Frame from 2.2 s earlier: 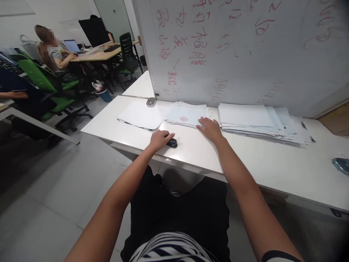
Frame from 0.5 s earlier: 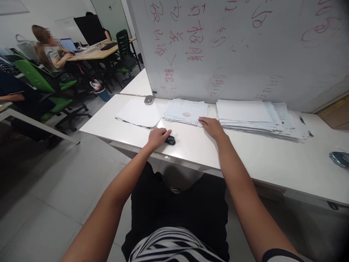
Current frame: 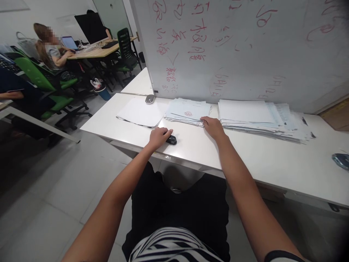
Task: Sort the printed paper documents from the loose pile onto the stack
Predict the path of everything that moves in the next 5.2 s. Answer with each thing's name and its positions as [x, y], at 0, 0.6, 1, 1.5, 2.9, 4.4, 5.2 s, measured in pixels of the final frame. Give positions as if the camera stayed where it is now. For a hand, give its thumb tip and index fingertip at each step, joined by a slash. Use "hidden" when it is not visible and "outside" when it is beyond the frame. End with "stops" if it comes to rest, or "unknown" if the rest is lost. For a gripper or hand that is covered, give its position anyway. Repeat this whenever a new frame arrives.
printed table form with red stamp: [188, 110] [188, 110] [191, 127] [214, 158] [207, 154] [205, 159] [211, 148]
left hand: [172, 130]/[165, 138] [172, 130]/[164, 138] [172, 130]/[169, 132] [186, 147]/[188, 141] [181, 145]/[179, 147] [191, 142]/[193, 142] [189, 147]/[187, 140]
right hand: [205, 121]/[200, 119] [205, 118]/[204, 112] [218, 129]/[215, 119] [257, 157]/[259, 148] [236, 158]/[238, 154] [200, 103]/[204, 96] [226, 156]/[229, 152]

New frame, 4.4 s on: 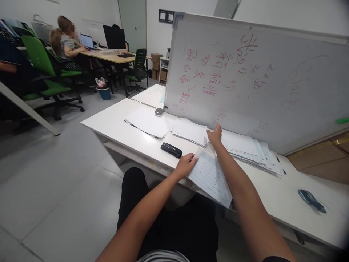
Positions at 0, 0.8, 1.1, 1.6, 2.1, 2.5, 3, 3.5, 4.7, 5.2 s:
printed table form with red stamp: [210, 175] [217, 165] [215, 170] [205, 178] [200, 178] [194, 180] [189, 180] [187, 180] [187, 178] [193, 181]
left hand: [198, 158]/[199, 159] [200, 162]/[197, 156] [197, 167]/[194, 159] [176, 141]/[171, 149] [175, 141]/[172, 147] [176, 143]/[171, 148] [176, 143]/[170, 149] [183, 141]/[182, 141] [190, 146]/[184, 142] [181, 143]/[178, 147]
right hand: [210, 126]/[213, 122] [229, 176]/[230, 173] [228, 187]/[226, 184] [218, 196]/[216, 189] [214, 194]/[213, 188] [209, 196]/[208, 189] [204, 193]/[203, 187] [203, 195]/[200, 189] [196, 195]/[197, 190] [210, 199]/[209, 194]

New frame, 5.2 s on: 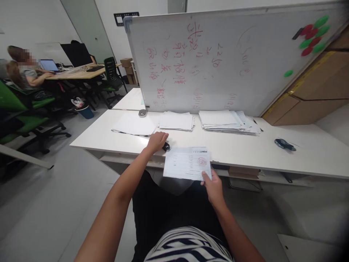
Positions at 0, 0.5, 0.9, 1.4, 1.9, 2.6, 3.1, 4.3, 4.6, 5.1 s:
black stapler: [162, 146] [166, 143] [167, 141] [168, 142] [168, 139] [168, 139] [168, 139] [167, 140] [168, 140] [165, 138]
printed table form with red stamp: [187, 163] [216, 153] [218, 116] stops
sparsely printed document with red seal: [176, 121] [176, 121] [176, 121] [176, 121] [176, 121] [177, 119] [179, 118] [177, 119] [181, 112] [189, 144]
left hand: [167, 134]/[167, 139] [167, 133]/[165, 140] [168, 130]/[166, 138] [168, 130]/[166, 137] [167, 129]/[166, 136] [167, 129]/[166, 136] [166, 130]/[166, 136] [166, 131]/[166, 136] [167, 131]/[166, 136] [174, 143]/[164, 136]
right hand: [202, 171]/[202, 169] [232, 162]/[233, 160] [231, 116]/[235, 114] [183, 128]/[184, 122] [185, 128]/[184, 126] [186, 126]/[184, 129] [187, 126]/[186, 123] [190, 126]/[184, 124] [200, 120]/[199, 116] [206, 158]/[205, 154]

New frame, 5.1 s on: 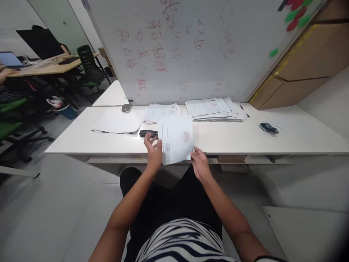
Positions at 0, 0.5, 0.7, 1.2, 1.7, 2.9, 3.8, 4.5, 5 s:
black stapler: [149, 134] [149, 134] [149, 134] [149, 134] [149, 134] [149, 134] [152, 135] [155, 138] [156, 138]
sparsely printed document with red seal: [176, 138] [175, 163] [177, 163] [188, 138] [182, 140] [189, 165] [186, 157] [176, 154] [175, 153]
left hand: [158, 140]/[148, 133] [172, 169]/[168, 164] [175, 171]/[172, 167] [181, 154]/[179, 148] [167, 143]/[165, 138] [169, 156]/[169, 161] [159, 137]/[155, 132] [159, 135]/[159, 135] [159, 135]/[159, 137]
right hand: [192, 151]/[192, 147] [192, 171]/[189, 167] [198, 167]/[193, 164] [199, 151]/[198, 147] [194, 145]/[195, 140] [208, 153]/[207, 157] [200, 167]/[198, 166] [189, 163]/[186, 162] [188, 165]/[185, 164]

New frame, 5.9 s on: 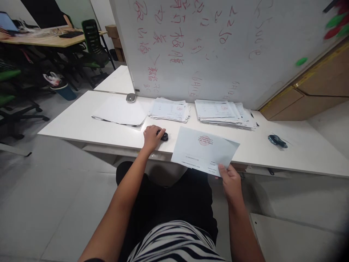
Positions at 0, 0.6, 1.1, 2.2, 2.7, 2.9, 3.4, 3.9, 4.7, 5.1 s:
black stapler: [160, 135] [160, 135] [160, 136] [160, 135] [160, 136] [158, 132] [151, 131] stops
sparsely printed document with red seal: [204, 151] [216, 105] [212, 109] stops
PONY testing report with title cover: [169, 109] [169, 109] [169, 109] [170, 108] [169, 109] [174, 104] [198, 144] [192, 140] [188, 139] [189, 137]
left hand: [164, 130]/[162, 133] [164, 129]/[163, 133] [163, 129]/[163, 133] [163, 129]/[163, 133] [163, 129]/[163, 133] [161, 127]/[160, 129] [162, 146]/[170, 134] [173, 143]/[173, 143] [169, 148]/[168, 146] [157, 127]/[154, 129]
right hand: [218, 165]/[216, 163] [230, 105]/[238, 105] [176, 119]/[177, 113] [180, 119]/[176, 118] [183, 117]/[178, 115] [194, 111]/[190, 107] [226, 137]/[220, 132] [208, 143]/[219, 132] [199, 142]/[198, 141] [204, 140]/[202, 138]

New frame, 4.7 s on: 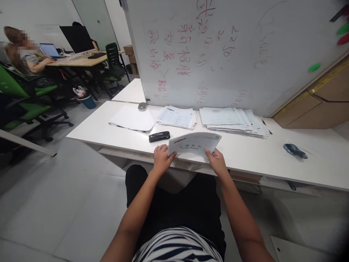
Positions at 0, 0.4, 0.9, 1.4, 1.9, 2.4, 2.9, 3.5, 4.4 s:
PONY testing report with title cover: [194, 144] [195, 143] [191, 147] [191, 147] [193, 147] [193, 147] [192, 147] [222, 147] [220, 117]
left hand: [175, 153]/[174, 151] [165, 132]/[162, 134] [164, 130]/[161, 138] [168, 132]/[167, 134] [178, 129]/[175, 129] [179, 129]/[176, 128] [168, 119]/[170, 125] [162, 118]/[165, 125] [163, 119]/[165, 126]
right hand: [206, 148]/[204, 147] [211, 146]/[209, 144] [207, 147]/[204, 143] [206, 148]/[203, 143] [207, 147]/[205, 144] [207, 147]/[207, 144] [208, 145]/[206, 143] [241, 154]/[241, 151] [201, 115]/[205, 106]

